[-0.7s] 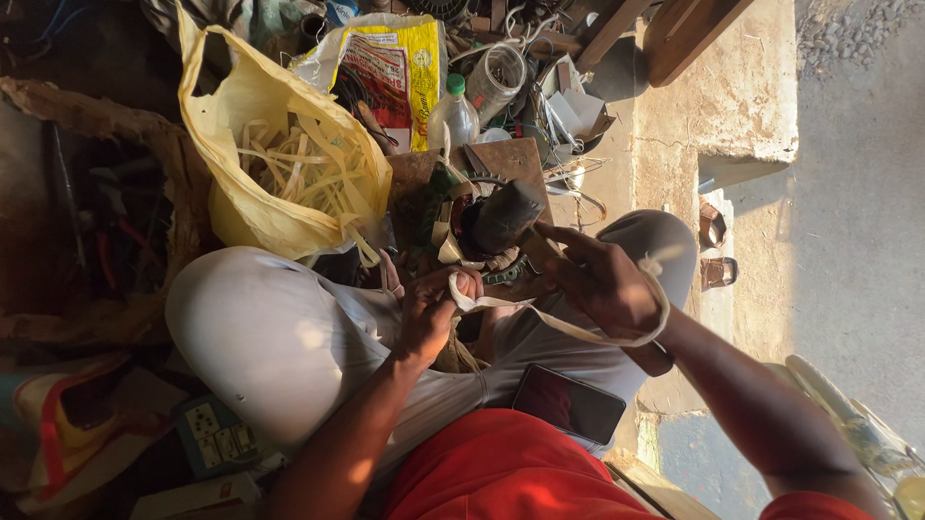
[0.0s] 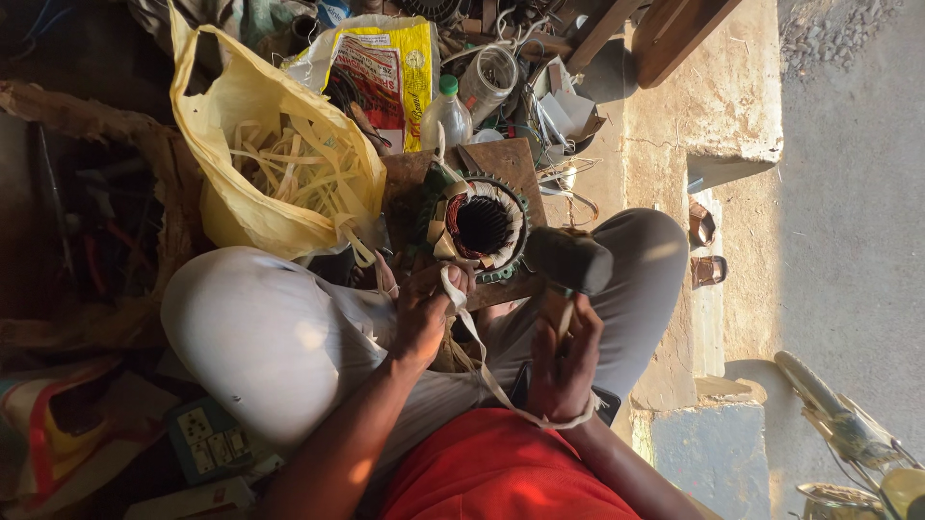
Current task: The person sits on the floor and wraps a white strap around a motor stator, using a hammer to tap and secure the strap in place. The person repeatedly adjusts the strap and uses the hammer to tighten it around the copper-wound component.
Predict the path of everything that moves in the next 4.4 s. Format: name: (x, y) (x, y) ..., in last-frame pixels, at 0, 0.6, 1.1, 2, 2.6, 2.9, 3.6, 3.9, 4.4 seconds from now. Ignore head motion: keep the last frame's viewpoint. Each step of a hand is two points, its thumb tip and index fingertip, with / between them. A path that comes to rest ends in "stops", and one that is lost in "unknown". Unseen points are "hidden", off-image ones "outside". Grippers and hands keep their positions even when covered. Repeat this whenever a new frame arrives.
black mallet with wooden handle: (561, 285) (568, 295) (531, 277) (522, 224) (541, 283) (547, 273) (567, 207) (561, 248) (555, 246)
white cloth strap: (488, 376) (526, 355) (511, 348) (533, 296) (492, 372) (496, 343) (527, 278) (527, 319) (509, 309)
left hand: (456, 273)/(461, 299) (471, 303)/(474, 309) (455, 286)/(469, 308) (457, 280)/(471, 295) (454, 281)/(467, 305) (464, 285)/(483, 295) (509, 298)/(509, 297) (531, 286)/(516, 285) (511, 265)/(505, 271)
right hand: (543, 328)/(573, 296) (566, 315)/(588, 281) (539, 306)/(541, 279) (526, 232)/(515, 215) (533, 319)/(565, 287) (543, 291)/(562, 272) (557, 226)/(565, 203) (563, 272)/(581, 245) (546, 267)/(562, 250)

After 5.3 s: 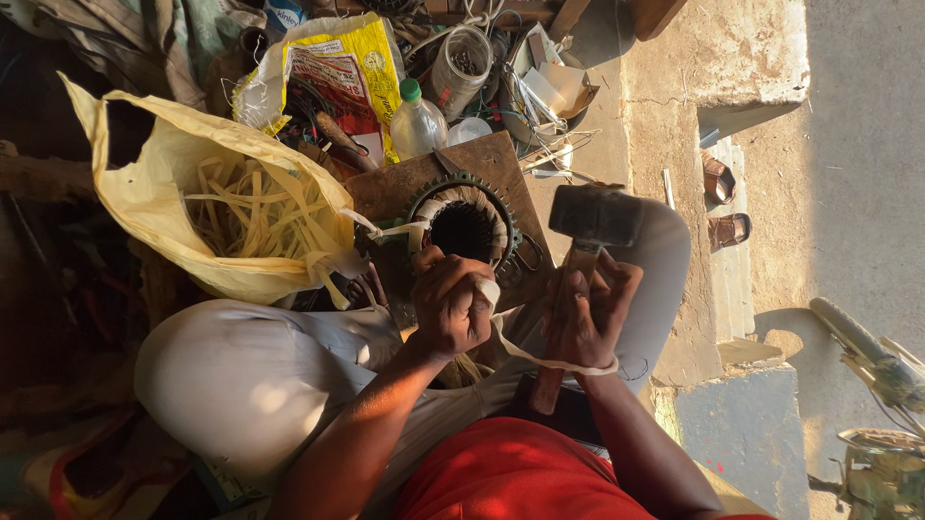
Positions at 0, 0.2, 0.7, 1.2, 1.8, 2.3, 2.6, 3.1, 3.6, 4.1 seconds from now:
black mallet with wooden handle: (584, 251) (561, 251) (563, 242) (554, 134) (509, 185) stops
white cloth strap: (503, 335) (510, 330) (512, 333) (561, 353) (534, 305) (613, 331) (610, 330) (493, 311) (570, 355) (535, 337)
left hand: (485, 284)/(482, 292) (484, 284)/(483, 290) (496, 297)/(491, 300) (541, 342)/(532, 337) (528, 366)/(509, 376) (502, 342)/(494, 359) (479, 339)/(468, 351) (505, 352)/(487, 360) (489, 388)/(476, 396) (486, 379)/(473, 340)
right hand: (578, 278)/(596, 261) (561, 275)/(573, 255) (562, 264)/(577, 245) (568, 172)/(572, 136) (550, 275)/(515, 200) (908, 242)/(878, 242) (837, 302)/(830, 270) (624, 350)/(609, 320) (658, 283)/(655, 276) (722, 285)/(660, 314)

